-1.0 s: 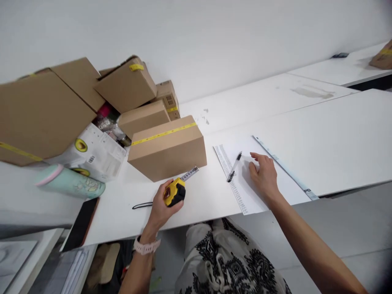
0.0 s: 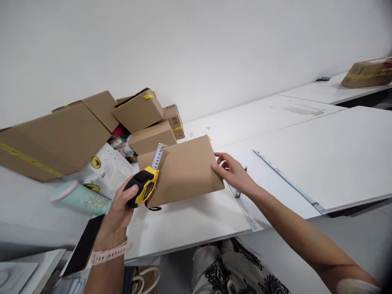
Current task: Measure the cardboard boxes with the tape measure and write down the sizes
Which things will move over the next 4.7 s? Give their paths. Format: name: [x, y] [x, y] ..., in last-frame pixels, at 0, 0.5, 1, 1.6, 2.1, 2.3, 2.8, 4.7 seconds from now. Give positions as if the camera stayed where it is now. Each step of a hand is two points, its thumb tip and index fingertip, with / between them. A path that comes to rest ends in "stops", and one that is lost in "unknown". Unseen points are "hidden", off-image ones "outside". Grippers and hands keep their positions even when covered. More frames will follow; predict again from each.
yellow and black tape measure: [142, 186] [155, 173] [191, 163] [188, 164] [130, 187] [121, 195] [120, 196] [262, 275]
plain cardboard box with yellow tape stripe: [183, 171] [192, 185] stops
left hand: [140, 185]/[144, 175] [160, 164]/[163, 166] [202, 150]/[202, 162] [199, 156]/[199, 162] [134, 182]/[137, 183] [124, 190]/[130, 194] [124, 188]/[125, 192] outside/[269, 254]
right hand: [213, 165]/[212, 156] [221, 147]/[218, 143] [221, 146]/[215, 149] [210, 155]/[206, 158] [209, 157]/[206, 159] [208, 158]/[206, 159] [212, 154]/[206, 159] [201, 144]/[200, 148]

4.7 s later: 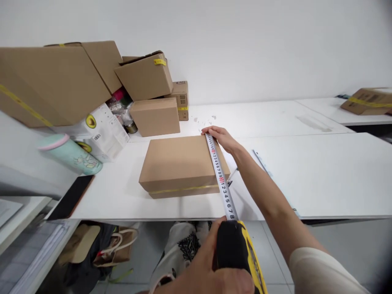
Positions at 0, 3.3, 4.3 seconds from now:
yellow and black tape measure: [239, 255] hidden [196, 242]
plain cardboard box with yellow tape stripe: [183, 166] [182, 168] [171, 154]
right hand: [205, 129]/[203, 133] [234, 172]/[228, 167] [210, 132]/[210, 128]

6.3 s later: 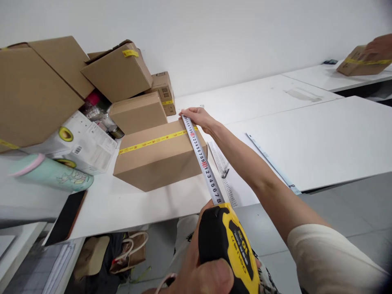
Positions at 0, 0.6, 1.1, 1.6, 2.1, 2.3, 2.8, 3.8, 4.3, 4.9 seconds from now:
yellow and black tape measure: [213, 226] [171, 174] [145, 142] [155, 139] stops
black and clear pen: [227, 169] [227, 169] [227, 169] [237, 167] [262, 160] [250, 166] [254, 163] stops
right hand: [178, 109]/[182, 115] [230, 125]/[211, 129] [228, 146]/[231, 145] [234, 156]/[230, 154] [243, 156]/[245, 157] [231, 155]/[229, 159] [230, 161]/[235, 164] [231, 165]/[238, 169] stops

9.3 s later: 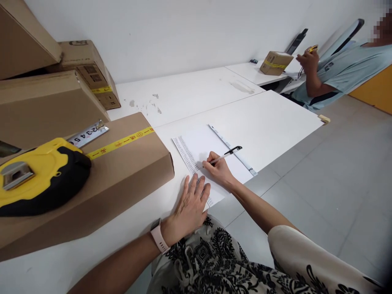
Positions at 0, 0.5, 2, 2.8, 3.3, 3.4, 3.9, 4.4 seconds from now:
yellow and black tape measure: [42, 176] [42, 176] [42, 176] outside outside outside [95, 184] [135, 162]
black and clear pen: [225, 155] [223, 155] [202, 166] [207, 181] stops
plain cardboard box with yellow tape stripe: [100, 178] [100, 178] [100, 178] [100, 178] [125, 180] [139, 180] [139, 195] [139, 195]
left hand: [209, 208]/[209, 184] [209, 209]/[209, 184] [168, 206]/[167, 192] unknown
right hand: [203, 163]/[211, 165] [202, 163]/[210, 166] [207, 154]/[198, 149] [196, 163]/[189, 156] [179, 176]/[172, 150] [186, 168]/[180, 144] [199, 150]/[189, 145] [201, 144]/[188, 143]

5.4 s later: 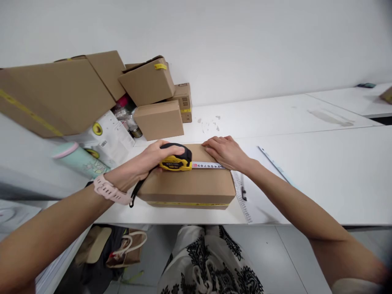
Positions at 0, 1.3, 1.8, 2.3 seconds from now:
yellow and black tape measure: [176, 158] hidden hidden [230, 264]
right hand: [207, 147]/[202, 148] [207, 143]/[202, 144] [225, 125]/[240, 143] [203, 134]/[205, 142]

